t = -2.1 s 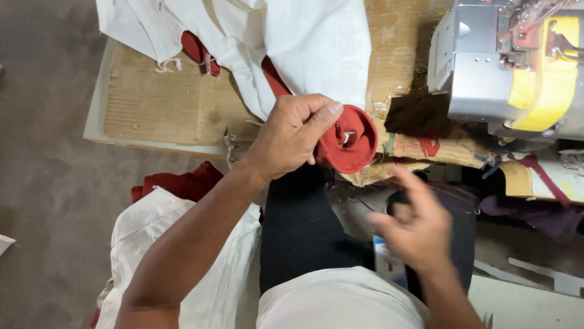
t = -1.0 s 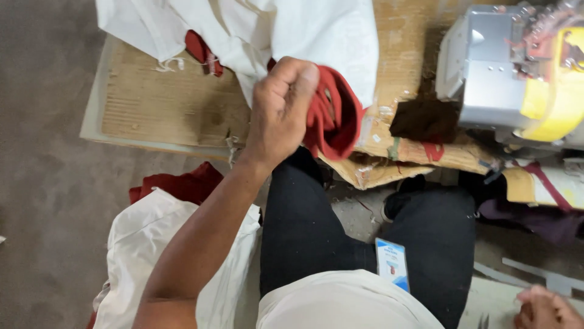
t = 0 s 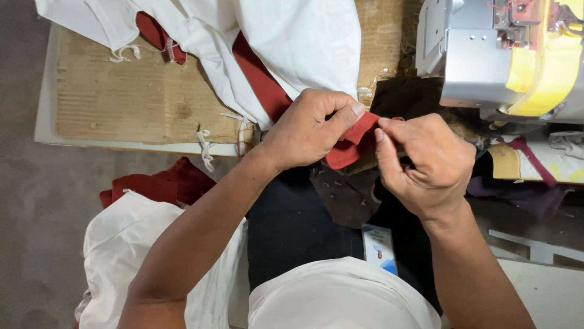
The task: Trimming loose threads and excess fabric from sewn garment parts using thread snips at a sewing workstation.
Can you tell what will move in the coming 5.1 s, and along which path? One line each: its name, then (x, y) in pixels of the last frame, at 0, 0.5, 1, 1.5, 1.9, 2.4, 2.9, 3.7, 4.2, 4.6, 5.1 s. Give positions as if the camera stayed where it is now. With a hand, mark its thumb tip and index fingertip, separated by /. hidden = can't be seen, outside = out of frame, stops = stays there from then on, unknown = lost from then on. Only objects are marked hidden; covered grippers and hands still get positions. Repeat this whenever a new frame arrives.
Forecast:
white garment with red cuffs: (287, 50) (289, 57) (287, 62) (288, 65) (289, 65) (283, 64) (283, 66) (288, 63) (295, 80) (295, 82) (293, 67)
left hand: (357, 106)/(343, 137) (362, 111)/(337, 135) (362, 109)/(325, 128) (360, 111)/(321, 129) (360, 123)/(348, 142) (329, 99)/(328, 116) (344, 122)/(332, 144) (345, 172)/(341, 172) (331, 197)/(324, 181) (344, 193)/(339, 176) (300, 134)/(310, 101)
right hand: (377, 126)/(377, 119) (381, 131)/(382, 140) (366, 130)/(373, 121) (370, 155)/(374, 165) (373, 150)/(376, 167) unknown

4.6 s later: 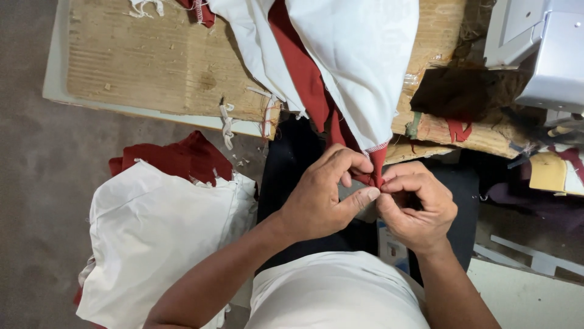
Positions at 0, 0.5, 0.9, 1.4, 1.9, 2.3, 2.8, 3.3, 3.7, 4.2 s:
white garment with red cuffs: (338, 59) (339, 41) (369, 30) (345, 1) (345, 12) (345, 7) (340, 12) (339, 17) (339, 19) (341, 25)
left hand: (378, 188)/(373, 169) (333, 118)/(351, 83) outside (367, 130)/(338, 131) (341, 105)/(338, 114) (359, 118)/(338, 91) (347, 113)/(346, 109) (352, 112)/(348, 118) (350, 115)/(350, 122) (355, 123)/(355, 133)
right hand: (378, 183)/(384, 190) (377, 200)/(392, 206) (373, 182)/(399, 193) (334, 147)/(337, 154) (368, 128)/(368, 126) (359, 99)/(358, 112) (359, 102)/(357, 115) (359, 104)/(359, 117) (365, 108)/(363, 120) (369, 134)/(372, 126)

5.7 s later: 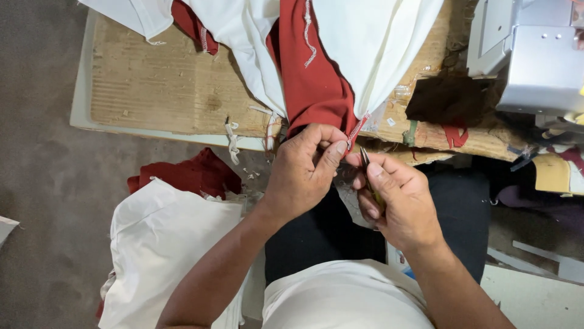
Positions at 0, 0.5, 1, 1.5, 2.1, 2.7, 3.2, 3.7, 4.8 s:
white garment with red cuffs: (330, 50) (326, 53) (327, 54) (328, 56) (328, 55) (328, 55) (330, 55) (328, 60) (327, 63)
yellow-handled thread snips: (371, 178) (365, 174) (365, 174) (358, 168) (364, 138) (380, 131) (378, 132) (357, 171) (353, 171)
left hand: (342, 142)/(344, 142) (343, 145)/(344, 148) (343, 146)/(345, 149) (337, 146)/(341, 152) (334, 148)/(339, 154) (345, 148)/(333, 143) (338, 147)/(338, 154) (338, 151)/(338, 158) (334, 156)/(338, 160)
right hand: (372, 167)/(350, 158) (367, 160)/(352, 167) (366, 160)/(354, 168) (355, 160)/(352, 169) (348, 137)/(351, 144) (355, 130)/(357, 140) (352, 132)/(355, 140) (359, 173)/(358, 160) (350, 162)/(351, 171)

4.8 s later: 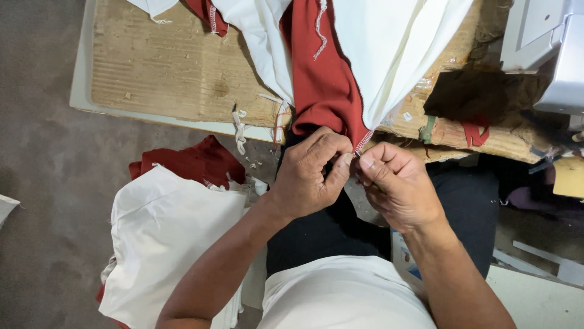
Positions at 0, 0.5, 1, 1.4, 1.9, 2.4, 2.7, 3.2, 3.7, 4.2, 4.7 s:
white garment with red cuffs: (347, 50) (346, 51) (345, 51) (345, 47) (344, 48) (355, 46) (354, 42) (360, 53) (360, 56) (364, 56) (359, 38)
yellow-handled thread snips: (364, 166) (374, 183) (386, 186) (388, 132) (383, 138) (396, 136) (405, 136) (411, 146) (375, 169) (384, 184) (405, 168)
left hand: (348, 150)/(352, 155) (347, 154)/(354, 159) (342, 155)/(346, 160) (336, 160)/(340, 165) (342, 147)/(340, 157) (351, 167)/(343, 179) (371, 154)/(356, 159) (362, 158)/(361, 167) (358, 163)/(359, 169) (356, 169)/(356, 174) (396, 187)/(399, 178)
right hand: (362, 157)/(363, 167) (363, 158)/(363, 170) (378, 157)/(375, 169) (367, 128)/(365, 136) (361, 136)/(365, 145) (402, 114)/(403, 133) (382, 133)/(383, 147) (398, 148)/(392, 150) (380, 173)/(379, 165) (378, 166)/(373, 170) (384, 158)/(385, 155)

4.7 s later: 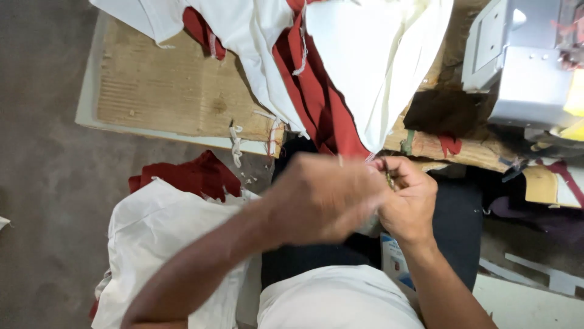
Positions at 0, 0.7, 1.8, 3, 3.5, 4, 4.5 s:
white garment with red cuffs: (342, 64) (328, 154) (306, 31) (301, 43) (301, 34) (288, 16) (304, 23)
yellow-handled thread snips: (390, 178) (494, 153) (435, 129) (440, 118) (476, 211) (462, 211) (445, 210)
left hand: (378, 192)/(380, 184) (209, 207)/(184, 200) outside (339, 166)/(342, 171) (242, 106)/(235, 109) (245, 25)/outside (381, 98)/(372, 104)
right hand: (370, 170)/(371, 167) (466, 150)/(462, 148) (420, 124)/(422, 113) (415, 108)/(428, 111) (461, 195)/(460, 189) unknown

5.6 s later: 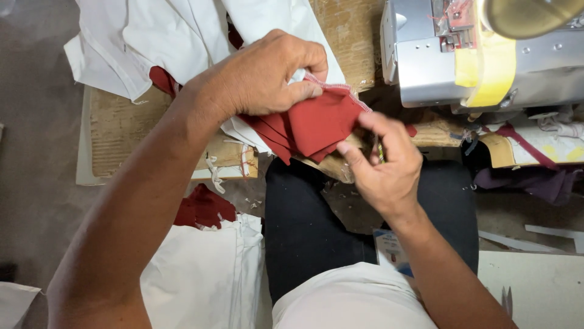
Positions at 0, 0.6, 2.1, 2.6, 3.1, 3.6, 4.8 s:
white garment with red cuffs: (246, 41) (234, 52) (264, 62) (257, 59) (265, 79) (207, 64) (219, 77)
yellow-handled thread snips: (380, 151) (347, 175) (346, 167) (390, 130) (382, 155) (312, 134) (368, 98)
left hand: (318, 86)/(311, 88) (303, 62)/(296, 95) (353, 97)/(343, 100) (348, 105)/(345, 98) (235, 125)/(235, 115) (196, 108)/(192, 95) (248, 104)/(249, 106)
right hand: (342, 144)/(360, 119) (335, 155)/(327, 158) (330, 175)/(324, 178) (357, 124)/(383, 138) (354, 150)/(357, 149) (321, 110)/(306, 112) (342, 94)/(352, 90)

